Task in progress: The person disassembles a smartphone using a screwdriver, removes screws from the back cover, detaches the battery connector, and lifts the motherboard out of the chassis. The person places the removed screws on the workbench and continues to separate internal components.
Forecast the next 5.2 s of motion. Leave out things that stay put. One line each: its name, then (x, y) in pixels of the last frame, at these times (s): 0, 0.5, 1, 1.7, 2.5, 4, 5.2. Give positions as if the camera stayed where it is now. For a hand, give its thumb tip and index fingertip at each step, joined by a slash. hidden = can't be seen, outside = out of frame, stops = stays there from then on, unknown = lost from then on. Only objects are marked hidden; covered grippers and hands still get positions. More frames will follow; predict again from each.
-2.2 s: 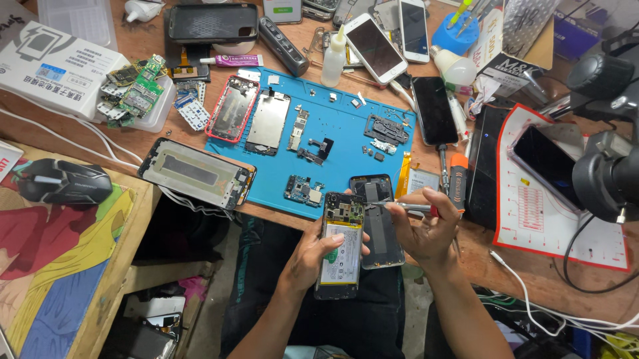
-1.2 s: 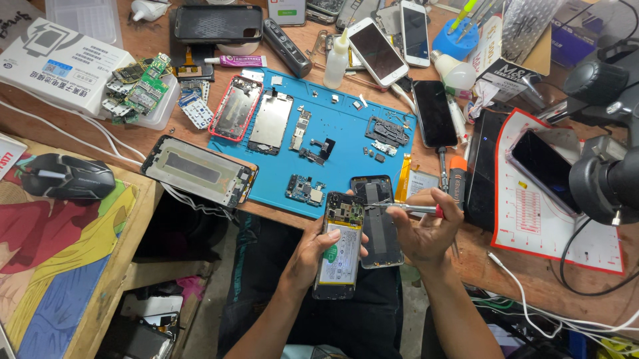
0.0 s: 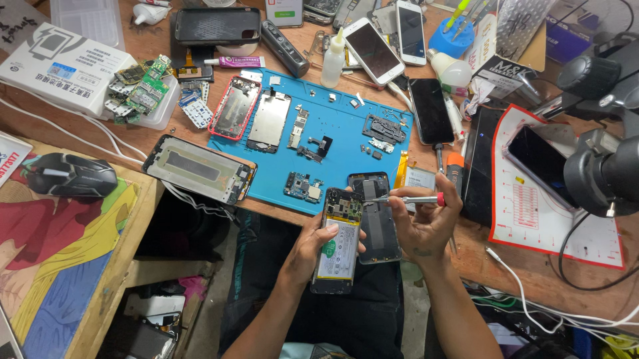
opened smartphone with exposed battery: (337, 241) (338, 243) (337, 244) (338, 245) (370, 233) (337, 238) (333, 240)
precision screwdriver with red cap: (409, 199) (416, 205) (409, 207) (411, 203) (440, 203) (441, 217) (405, 215)
left hand: (332, 227)/(348, 198) (334, 229)/(350, 203) (334, 230)/(352, 209) (331, 227)/(353, 210) (393, 246)/(376, 198) (323, 217)/(354, 216) (313, 213)/(355, 220)
right hand: (395, 200)/(436, 175) (403, 207)/(451, 183) (394, 209)/(435, 187) (398, 204)/(438, 180) (441, 205)/(463, 196) (428, 219)/(493, 197) (396, 218)/(441, 198)

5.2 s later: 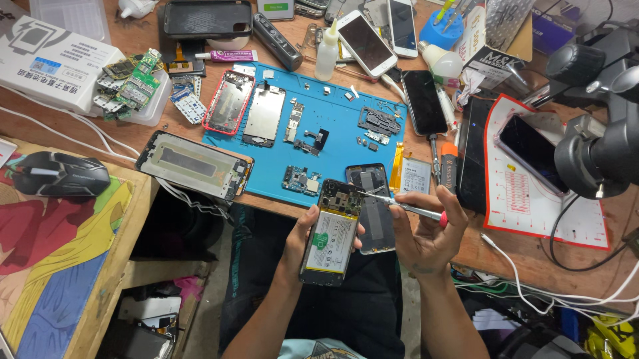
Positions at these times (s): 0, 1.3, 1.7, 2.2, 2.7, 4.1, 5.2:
opened smartphone with exposed battery: (332, 233) (330, 230) (343, 224) (345, 222) (339, 225) (348, 250) (361, 256)
precision screwdriver with red cap: (404, 206) outside outside outside outside (417, 243) (430, 240)
left hand: (311, 207)/(353, 213) (308, 208)/(349, 208) (318, 211)/(359, 208) (319, 210)/(360, 208) (317, 210)/(354, 208) (335, 229)/(365, 228) (367, 246)/(376, 206)
right hand: (395, 210)/(440, 188) outside outside outside outside (412, 248)/(427, 247) (427, 238)/(436, 234)

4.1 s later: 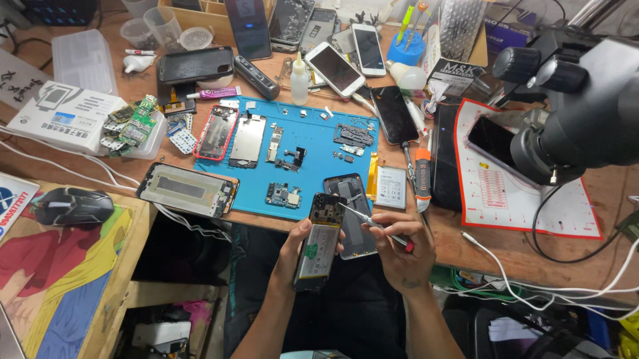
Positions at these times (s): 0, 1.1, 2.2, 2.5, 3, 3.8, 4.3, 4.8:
opened smartphone with exposed battery: (319, 242) (328, 246) (330, 246) (331, 250) (331, 248) (334, 248) (329, 247) (316, 240)
precision screwdriver with red cap: (378, 227) (392, 224) (392, 220) (393, 220) (394, 216) (391, 210) (403, 217) (382, 107)
left hand: (304, 223)/(336, 222) (328, 233)/(342, 200) (329, 234)/(347, 206) (333, 236)/(345, 202) (341, 232)/(344, 200) (344, 229)/(345, 198) (336, 225)/(340, 195) (299, 220)/(333, 207)
right hand: (374, 232)/(387, 230) (389, 222)/(397, 218) (394, 215)/(397, 214) (389, 220)/(394, 212) (390, 218)/(404, 198) (395, 219)/(399, 199) (402, 222)/(408, 216) (377, 118)/(381, 112)

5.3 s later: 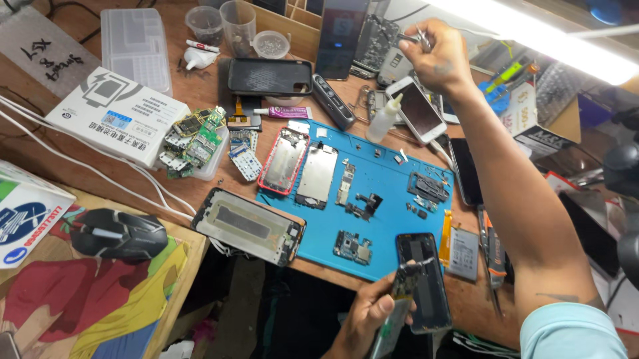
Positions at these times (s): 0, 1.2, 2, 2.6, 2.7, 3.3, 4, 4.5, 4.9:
opened smartphone with exposed battery: (394, 314) (400, 301) (399, 303) (401, 302) (401, 303) (401, 302) (392, 313) (392, 312) (393, 319)
precision screwdriver with red cap: (416, 39) (397, 3) outside hidden hidden hidden (421, 49) (493, 210) (491, 332)
left hand: (385, 300)/(411, 271) (385, 294)/(410, 269) (382, 294)/(410, 273) (384, 294)/(409, 273) (384, 295)/(408, 273) (383, 294)/(410, 272) (382, 297)/(406, 270) (389, 296)/(408, 279) (388, 294)/(416, 294)
right hand: (404, 44)/(410, 36) (373, 9)/(381, 12) outside outside/(393, 25) outside/(402, 33) outside/(393, 24) (412, 54)/(409, 48) (486, 219)/(484, 194) (481, 330)/(491, 319)

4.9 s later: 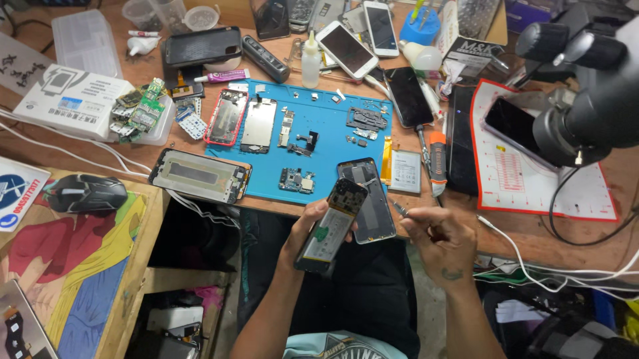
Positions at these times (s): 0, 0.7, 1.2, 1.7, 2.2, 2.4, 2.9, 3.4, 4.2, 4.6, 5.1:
opened smartphone with exposed battery: (330, 228) (336, 231) (336, 234) (339, 236) (341, 237) (342, 236) (345, 235) (344, 233) (358, 226) (346, 231) (345, 242)
precision screwdriver with red cap: (412, 220) (394, 217) (401, 218) (401, 219) (401, 219) (400, 218) (403, 219) (406, 219) (416, 231) (431, 231) (406, 222)
left hand: (320, 205)/(352, 206) (326, 209)/(357, 213) (346, 222)/(358, 189) (351, 225)/(356, 190) (355, 227)/(357, 191) (356, 226)/(357, 191) (358, 225)/(357, 189) (356, 223)/(357, 191) (363, 202)/(364, 178) (336, 209)/(367, 207) (335, 220)/(370, 218)
right hand: (404, 221)/(411, 210) (384, 220)/(391, 211) (397, 214)/(400, 207) (395, 221)/(398, 210) (392, 232)/(402, 212) (400, 220)/(398, 211) (400, 228)/(405, 210) (399, 228)/(404, 221) (410, 236)/(411, 228) (424, 228)/(430, 225) (402, 227)/(408, 222)

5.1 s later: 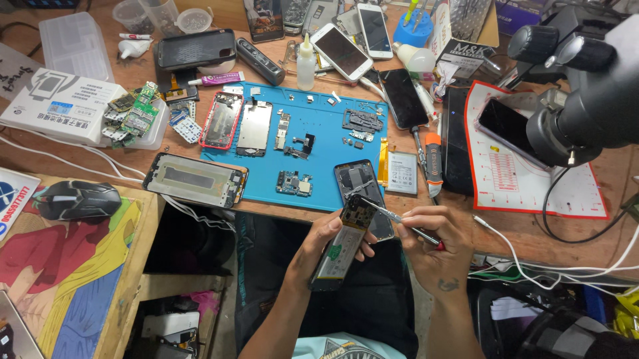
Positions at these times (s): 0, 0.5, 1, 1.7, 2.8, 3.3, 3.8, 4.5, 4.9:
opened smartphone with exposed battery: (342, 243) (338, 239) (342, 233) (344, 233) (366, 226) (351, 233) (349, 236) (350, 226) (348, 227)
precision screwdriver with red cap: (404, 222) (403, 218) (402, 214) (405, 216) (414, 235) (424, 228) (408, 219) (416, 220) (410, 220)
left hand: (332, 222)/(367, 218) (349, 230)/(355, 194) (353, 225)/(353, 190) (356, 224)/(354, 191) (381, 219)/(380, 184) (342, 208)/(375, 209) (344, 213)/(376, 210) (364, 225)/(365, 192) (362, 224)/(361, 192)
right hand: (400, 227)/(406, 222) (407, 220)/(405, 213) (395, 222)/(401, 208) (400, 223)/(407, 205) (410, 244)/(408, 232) (416, 230)/(425, 224) (403, 222)/(410, 217) (408, 227)/(413, 213) (412, 215)/(405, 209)

